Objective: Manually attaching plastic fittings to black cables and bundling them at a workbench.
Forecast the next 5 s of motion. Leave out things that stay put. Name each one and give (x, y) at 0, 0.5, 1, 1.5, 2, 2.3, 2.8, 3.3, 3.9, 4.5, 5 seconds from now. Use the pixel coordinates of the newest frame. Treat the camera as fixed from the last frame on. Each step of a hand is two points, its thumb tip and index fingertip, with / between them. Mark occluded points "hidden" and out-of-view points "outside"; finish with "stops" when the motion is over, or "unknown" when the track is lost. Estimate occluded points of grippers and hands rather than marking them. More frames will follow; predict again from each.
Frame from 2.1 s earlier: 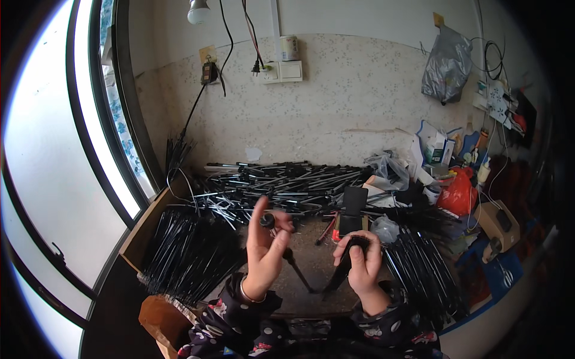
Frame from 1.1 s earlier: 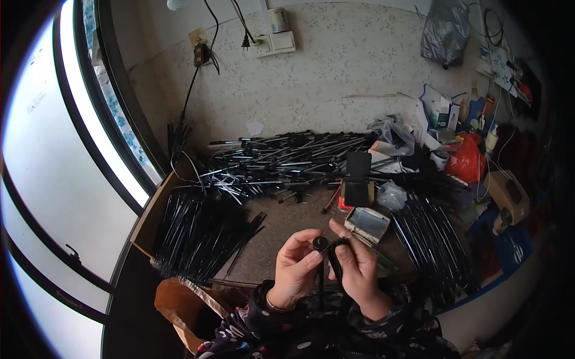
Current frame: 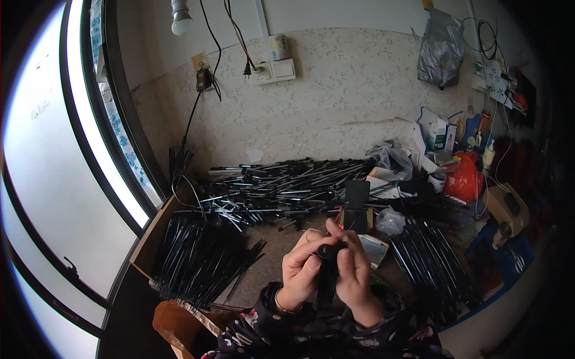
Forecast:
black umbrella shaft with plastic fittings: (325, 260) (318, 249) (310, 246) (304, 276) (290, 302) (284, 309) (304, 293) (278, 283) (271, 283) (283, 284) (277, 287)
wired bundle of black umbrella ribs: (329, 276) (317, 266) (312, 256) (309, 291) (291, 308) (284, 315) (303, 299) (278, 289) (269, 289) (279, 291) (276, 294)
green-handled pliers: (377, 281) (377, 281) (377, 281) (377, 281) (377, 281) (377, 281) (351, 288) (339, 296) (335, 293) (330, 318) (325, 315)
left hand: (319, 261)/(332, 239) (315, 255)/(311, 233) (317, 249)/(310, 228) (322, 290)/(316, 265) (313, 308)/(302, 304) (317, 312)/(297, 306) (325, 302)/(312, 294) (295, 286)/(285, 281) (286, 292)/(281, 277) (296, 295)/(293, 277) (306, 298)/(292, 279)
right hand: (336, 253)/(334, 223) (327, 257)/(332, 233) (319, 256)/(322, 241) (316, 288)/(318, 277) (308, 303)/(310, 291) (337, 318)/(337, 305) (355, 310)/(356, 295) (356, 330)/(358, 320) (339, 330)/(335, 316) (342, 344)/(329, 340) (332, 332)/(325, 324)

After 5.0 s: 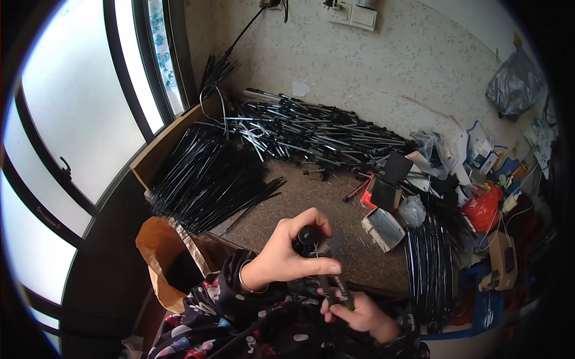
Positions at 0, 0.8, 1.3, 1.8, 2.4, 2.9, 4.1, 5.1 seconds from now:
black umbrella shaft with plastic fittings: (307, 239) (312, 245) (304, 244) (345, 227) (373, 230) (371, 211) (377, 229) (381, 243)
wired bundle of black umbrella ribs: (304, 248) (308, 254) (302, 251) (348, 231) (359, 246) (358, 235) (358, 240) (359, 258)
green-handled pliers: (332, 284) (340, 281) (370, 256) (381, 268) stops
left hand: (337, 264)/(327, 236) (343, 260)/(329, 235) (332, 259)/(329, 242) (273, 202)/(274, 190) (365, 247)/(374, 225) (374, 217)/(371, 191) (367, 243)/(366, 218) (365, 250)/(366, 243)
right hand: (334, 305)/(329, 294) (329, 295)/(334, 290) (368, 268)/(381, 266) (357, 268)/(369, 252) (363, 243)/(370, 235) (365, 223)/(380, 215) (370, 241)/(383, 224) (372, 253)/(390, 250)

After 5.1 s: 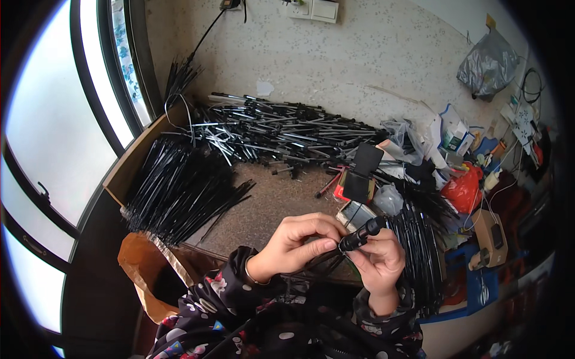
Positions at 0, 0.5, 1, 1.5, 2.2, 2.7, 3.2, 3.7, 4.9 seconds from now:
black umbrella shaft with plastic fittings: (352, 241) (350, 237) (336, 227) (327, 229) (307, 261) (318, 252) (266, 215) (287, 226) (283, 224)
wired bundle of black umbrella ribs: (331, 258) (333, 261) (331, 250) (327, 251) (311, 276) (320, 267) (287, 236) (284, 239) (279, 245)
green-handled pliers: (361, 263) (361, 263) (361, 263) (361, 263) (361, 263) (361, 263) (340, 257) (341, 263) (334, 274)
left hand: (336, 251)/(336, 243) (337, 248)/(347, 230) (328, 241)/(329, 214) (327, 244)/(330, 219) (332, 270)/(332, 257) (329, 242)/(335, 221) (294, 219)/(294, 214) (318, 262)/(307, 212) (309, 268)/(309, 232)
right hand: (345, 251)/(363, 247) (345, 246)/(356, 241) (340, 241)/(350, 236) (332, 244)/(338, 235) (320, 258)/(338, 247) (332, 259)/(341, 236) (341, 282)/(343, 265) (351, 289)/(363, 286) (338, 296)/(334, 288)

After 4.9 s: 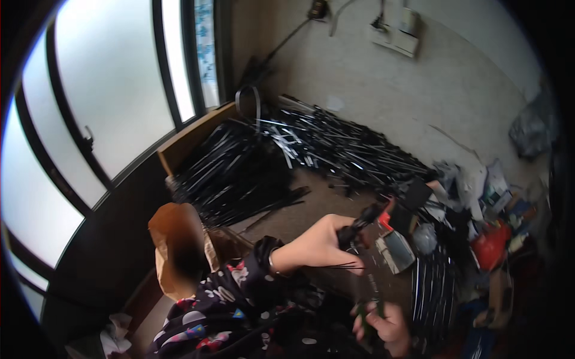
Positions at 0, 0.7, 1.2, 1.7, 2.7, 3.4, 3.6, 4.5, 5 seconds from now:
black umbrella shaft with plastic fittings: (350, 233) (354, 244) (348, 243) (344, 241) (473, 276) hidden hidden hidden hidden
wired bundle of black umbrella ribs: (341, 251) (345, 254) (343, 259) (344, 268) (472, 280) hidden hidden hidden hidden
green-handled pliers: (368, 292) (362, 297) (359, 292) (378, 268) (386, 278) stops
bunch of black umbrella ribs: hidden hidden hidden hidden hidden hidden (274, 211) (368, 190) (394, 248)
left hand: (365, 277)/(369, 246) (372, 276)/(369, 249) (375, 264)/(371, 244) (373, 255)/(375, 246) (307, 223)/(305, 209) (283, 223)/(274, 201) (284, 224)/(275, 203) (355, 226)/(354, 206) (369, 243)/(374, 223)
right hand: (366, 313)/(365, 305) (350, 314)/(344, 306) (343, 302)/(349, 298) (374, 286)/(383, 281) (456, 304)/(472, 295) (431, 306)/(448, 299) (387, 300)/(407, 284) (386, 288)/(390, 277) (450, 252)/(445, 241)

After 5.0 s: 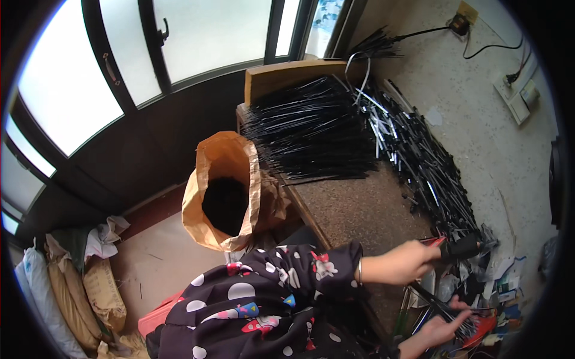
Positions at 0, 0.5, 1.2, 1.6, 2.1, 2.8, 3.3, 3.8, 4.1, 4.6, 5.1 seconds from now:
bunch of black umbrella ribs: (436, 287) (427, 299) (381, 279) (409, 287) (426, 276) (429, 252) (432, 244) (412, 309) (406, 300) (382, 284) (367, 190)
left hand: (430, 276)/(442, 260) (381, 280)/(393, 243) (355, 322)/(336, 329) (343, 339)/(339, 333) (414, 272)/(410, 277) (450, 203)/(454, 206) (443, 246)/(443, 249) (401, 323)/(389, 324) (411, 283)/(394, 303) (365, 259)/(349, 275) (364, 234)/(363, 231)
right hand: (466, 314)/(467, 302) (466, 302)/(469, 291) (370, 314)/(354, 323) (382, 315)/(370, 312) (386, 327)/(379, 320) (366, 331)/(361, 328) (361, 316)/(354, 312) (425, 312)/(425, 298) (407, 309)/(397, 286) (393, 288)/(391, 286) (386, 238)/(389, 226)

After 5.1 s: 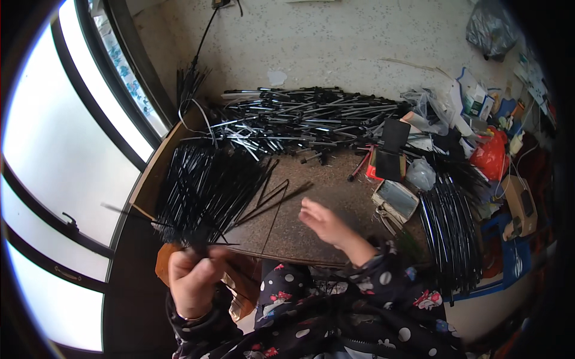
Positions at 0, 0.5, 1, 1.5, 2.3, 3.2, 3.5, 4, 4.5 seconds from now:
bunch of black umbrella ribs: (193, 238) (362, 228) (353, 230) (367, 226) (359, 225) (343, 241) (343, 234) stops
left hand: (214, 264)/(230, 256) (367, 284)/(372, 276) (358, 243)/(360, 226) (324, 232)/(337, 217) (358, 240)/(368, 233) (354, 246)/(359, 242) (353, 244)/(354, 239) stops
right hand: (303, 216)/(308, 199) (353, 208)/(348, 206) (367, 204)/(366, 204) (370, 252)/(375, 257) (369, 250)/(367, 254) (354, 231)/(353, 197) (342, 230)/(343, 207) (343, 230)/(339, 221) (344, 230)/(339, 223)

